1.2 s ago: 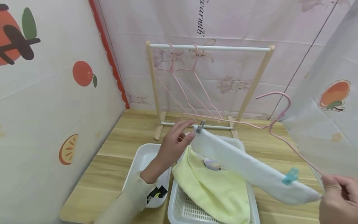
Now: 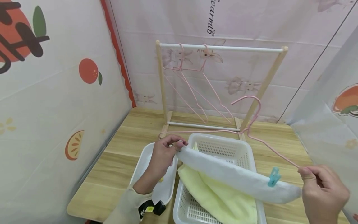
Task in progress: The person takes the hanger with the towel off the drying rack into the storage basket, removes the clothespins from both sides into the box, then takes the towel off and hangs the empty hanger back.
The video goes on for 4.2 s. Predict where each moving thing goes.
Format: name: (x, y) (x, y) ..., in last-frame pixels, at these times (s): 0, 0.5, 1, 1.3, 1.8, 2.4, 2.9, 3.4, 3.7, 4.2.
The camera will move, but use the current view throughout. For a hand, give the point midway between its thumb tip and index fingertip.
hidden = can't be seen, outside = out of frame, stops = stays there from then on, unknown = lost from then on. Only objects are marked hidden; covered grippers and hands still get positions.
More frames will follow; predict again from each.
pink wire hanger: (247, 131) (242, 132) (245, 131) (246, 131) (245, 132) (243, 132) (241, 133) (239, 135) (238, 135) (236, 136)
white towel: (236, 177) (233, 177) (232, 175) (233, 176) (233, 176) (232, 175) (235, 176) (246, 185) (247, 191) (247, 193)
gray clothespin: (184, 144) (172, 146) (157, 158) (153, 170) hidden hidden hidden (154, 190) stops
left hand: (183, 142) (167, 143) (160, 158) (158, 170) (156, 179) (162, 174) (201, 159) (253, 164) (267, 169) (272, 176)
right hand: (300, 167) (296, 166) (298, 168) (298, 169) (298, 169) (297, 168) (295, 168) (295, 170) (294, 170) (291, 171)

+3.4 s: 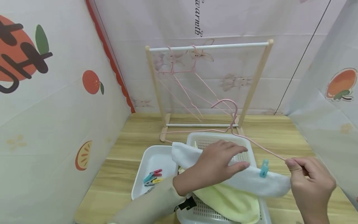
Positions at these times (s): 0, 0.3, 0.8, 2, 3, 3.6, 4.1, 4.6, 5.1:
white towel: (241, 177) (241, 184) (241, 185) (240, 182) (232, 177) (228, 176) stops
teal clothespin: (264, 169) (263, 169) (262, 166) (255, 170) (193, 159) (159, 175) hidden hidden hidden
left hand: (245, 156) (259, 161) (265, 167) (262, 166) (196, 160) (165, 174) (158, 180) (159, 179) (165, 172)
right hand: (286, 159) (284, 159) (282, 160) (279, 160) (283, 161) stops

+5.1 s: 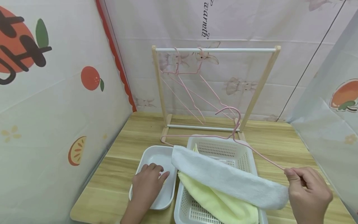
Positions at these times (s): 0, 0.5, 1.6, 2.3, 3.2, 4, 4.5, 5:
pink wire hanger: (233, 136) (230, 135) (230, 124) (225, 124) (228, 121) (224, 123) (228, 120) (233, 116)
white towel: (229, 180) (230, 180) (230, 178) (227, 179) (224, 173) (230, 179) (229, 178) (228, 185)
left hand: (165, 173) (201, 165) (218, 164) (211, 186) (208, 201) (221, 165) (212, 177) (208, 181)
right hand: (285, 168) (283, 168) (281, 159) (278, 155) (276, 152) (272, 155) (274, 153) (278, 153)

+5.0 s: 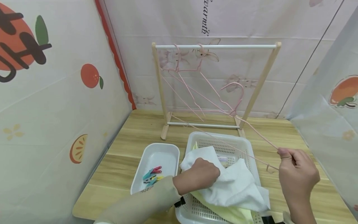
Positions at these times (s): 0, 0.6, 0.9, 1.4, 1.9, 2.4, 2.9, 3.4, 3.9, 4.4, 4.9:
pink wire hanger: (233, 113) (274, 88) (281, 78) (286, 72) (290, 65) (257, 64) (236, 65) (229, 70) stops
left hand: (209, 178) (187, 176) (181, 176) (178, 162) (183, 173) stops
right hand: (278, 149) (311, 140) (317, 132) unknown

